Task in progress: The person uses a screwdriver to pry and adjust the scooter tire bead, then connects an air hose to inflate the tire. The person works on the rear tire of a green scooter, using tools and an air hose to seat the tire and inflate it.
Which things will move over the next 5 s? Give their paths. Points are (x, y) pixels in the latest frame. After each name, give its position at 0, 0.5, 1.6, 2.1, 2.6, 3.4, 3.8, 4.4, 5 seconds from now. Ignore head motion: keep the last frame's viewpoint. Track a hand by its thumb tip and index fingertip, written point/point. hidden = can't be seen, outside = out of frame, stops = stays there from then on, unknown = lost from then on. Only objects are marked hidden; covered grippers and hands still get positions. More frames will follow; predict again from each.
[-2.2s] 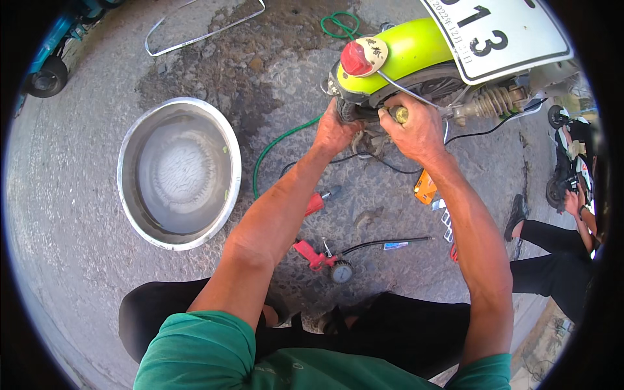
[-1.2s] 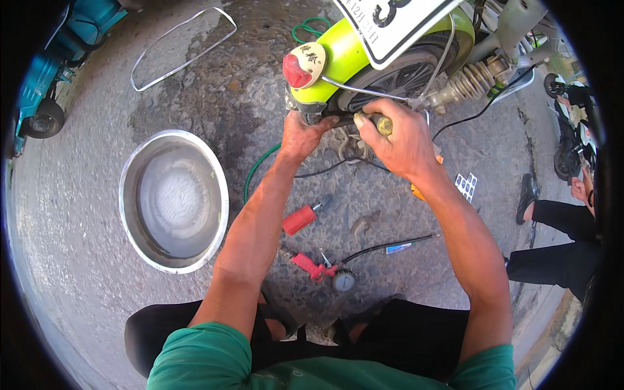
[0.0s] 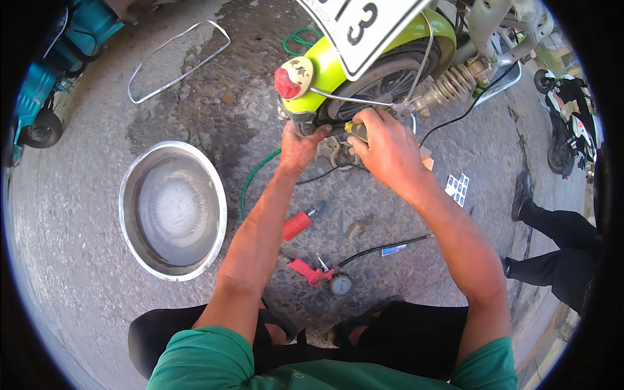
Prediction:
yellow and black screwdriver: (353, 129) hidden (363, 131) (358, 129) (357, 129) (361, 123) (354, 133) (357, 154) (360, 156)
scooter rear wheel with black tire: (382, 86) (372, 94) (376, 88) (377, 87) (378, 85) (383, 89) (381, 94) (375, 89) (374, 91)
left hand: (330, 128)/(322, 114) (332, 129)/(322, 113) (328, 126)/(318, 110) (331, 128)/(318, 113) (329, 128)/(316, 112) (329, 130)/(316, 115) (328, 128)/(317, 112) (325, 129)/(318, 112) (322, 128)/(314, 105)
right hand: (354, 140)/(364, 122) (340, 133)/(351, 114) (364, 141)/(372, 125) (361, 138)/(369, 124) (362, 137)/(365, 122) (349, 123)/(355, 120) (352, 134)/(357, 128) (359, 168)/(364, 151) (362, 169)/(366, 157)

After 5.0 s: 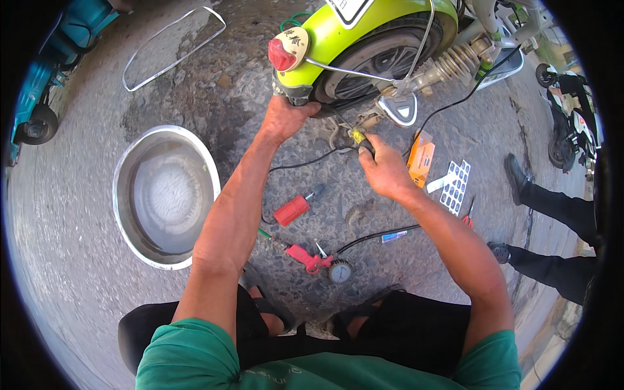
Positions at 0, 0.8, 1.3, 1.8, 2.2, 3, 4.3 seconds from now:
yellow and black screwdriver: (359, 137) (331, 151) (334, 150) (346, 160) (366, 194) (377, 224) (373, 208)
scooter rear wheel with black tire: (372, 70) (376, 67) (375, 64) (368, 62) (370, 64) (373, 58) (359, 55)
left hand: (319, 108)/(310, 85) (312, 104)/(310, 80) (318, 85)/(307, 68) (314, 99)/(299, 74) (315, 77)/(302, 62) (317, 89)/(304, 70) (317, 111)/(302, 94)
right hand: (361, 150)/(365, 139) (322, 171)/(332, 161) (328, 167)/(339, 163) (346, 180)/(357, 172) (374, 214)/(380, 204) (385, 240)/(389, 231) (382, 218)/(383, 213)

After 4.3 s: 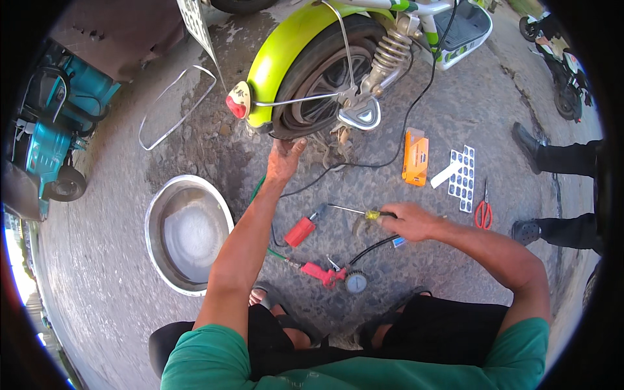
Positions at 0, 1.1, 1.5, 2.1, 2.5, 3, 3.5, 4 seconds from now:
yellow and black screwdriver: (371, 214) (345, 135) (328, 124) (323, 122) (316, 118) (319, 119) (311, 122) (323, 125)
scooter rear wheel with black tire: (328, 78) (332, 86) (343, 84) (349, 84) stops
left hand: (304, 139)/(290, 127) (302, 128)/(280, 118) (317, 139)/(300, 125) (322, 139)/(304, 123) (323, 139)/(304, 122) (322, 137)/(303, 123) (323, 137)/(304, 123) (316, 128)/(299, 123)
right hand: (380, 223)/(383, 218) (355, 140)/(362, 127) (333, 126)/(344, 114) (325, 126)/(339, 114) (307, 125)/(327, 118) (302, 126)/(320, 119) (298, 127)/(320, 122) (317, 125)/(328, 118)

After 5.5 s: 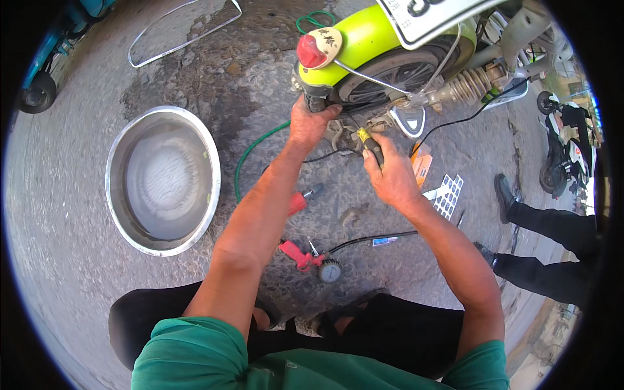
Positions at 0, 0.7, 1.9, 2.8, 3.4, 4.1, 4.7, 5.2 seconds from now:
yellow and black screwdriver: (365, 136) (358, 149) (313, 147) (330, 151) (296, 198) (298, 176) (300, 186) (316, 207)
scooter rear wheel with black tire: (392, 76) (389, 74) (390, 70) (389, 71) (389, 72) (385, 66) (387, 68) (375, 66)
left hand: (339, 108)/(330, 94) (336, 108)/(331, 96) (322, 98)/(321, 81) (336, 101)/(326, 75) (333, 94)/(330, 63) (320, 101)/(320, 73) (328, 110)/(319, 77) (324, 107)/(314, 84)
right hand: (365, 153)/(375, 137) (355, 173)/(367, 149) (295, 167)/(311, 164) (312, 176)/(317, 177) (285, 226)/(288, 227) (291, 199)/(298, 201) (296, 211)/(303, 210) (324, 230)/(329, 221)

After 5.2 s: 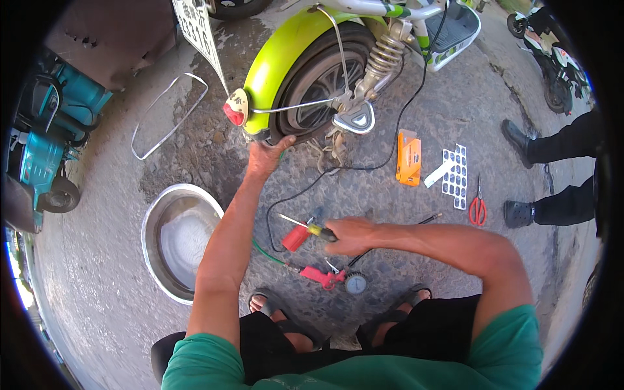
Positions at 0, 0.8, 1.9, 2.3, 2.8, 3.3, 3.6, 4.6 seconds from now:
yellow and black screwdriver: (313, 229) (375, 231) (378, 230) (373, 228) (370, 231) (349, 222) stops
right hand: (330, 247)/(336, 238) (388, 248)/(394, 242) (390, 248)/(396, 242) (386, 244)/(392, 237) (380, 236)/(385, 225) (294, 119)/(295, 131) (289, 119)/(294, 131) (299, 130)/(299, 137)

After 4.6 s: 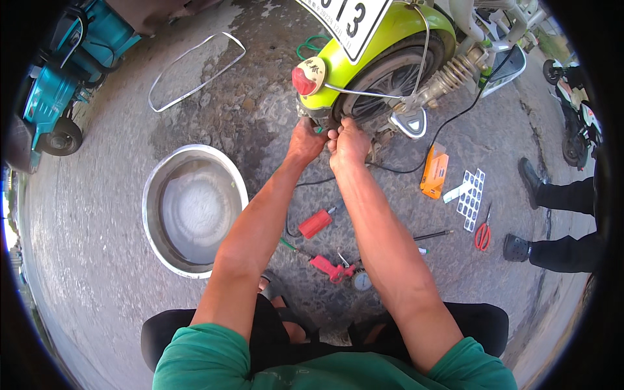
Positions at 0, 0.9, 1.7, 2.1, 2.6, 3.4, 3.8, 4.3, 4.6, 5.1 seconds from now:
yellow and black screwdriver: (371, 220) (371, 220) (371, 220) (371, 220) (384, 239) (327, 232) stops
red tire inflator with gauge and black air hose: (349, 270) (349, 270) (349, 270) (342, 266) (354, 271) (358, 273) (355, 275) (349, 266) (348, 261) (346, 256)
left hand: (331, 132)/(321, 115) (331, 131)/(324, 112) (339, 277)/(342, 265) (335, 277)/(343, 263) (378, 230)/(374, 218) (391, 173)/(394, 154) (370, 162)/(377, 153) (339, 143)/(332, 136) (344, 124)/(337, 109) (337, 124)/(330, 105)
right hand: (344, 116)/(341, 123) (345, 115)/(344, 120) (413, 227)/(414, 228) (439, 227)/(439, 243) (446, 194)/(445, 195) (382, 179)/(378, 160) (385, 153)/(366, 174) (368, 129)/(358, 147) (364, 129)/(359, 138) (359, 133)/(353, 128)

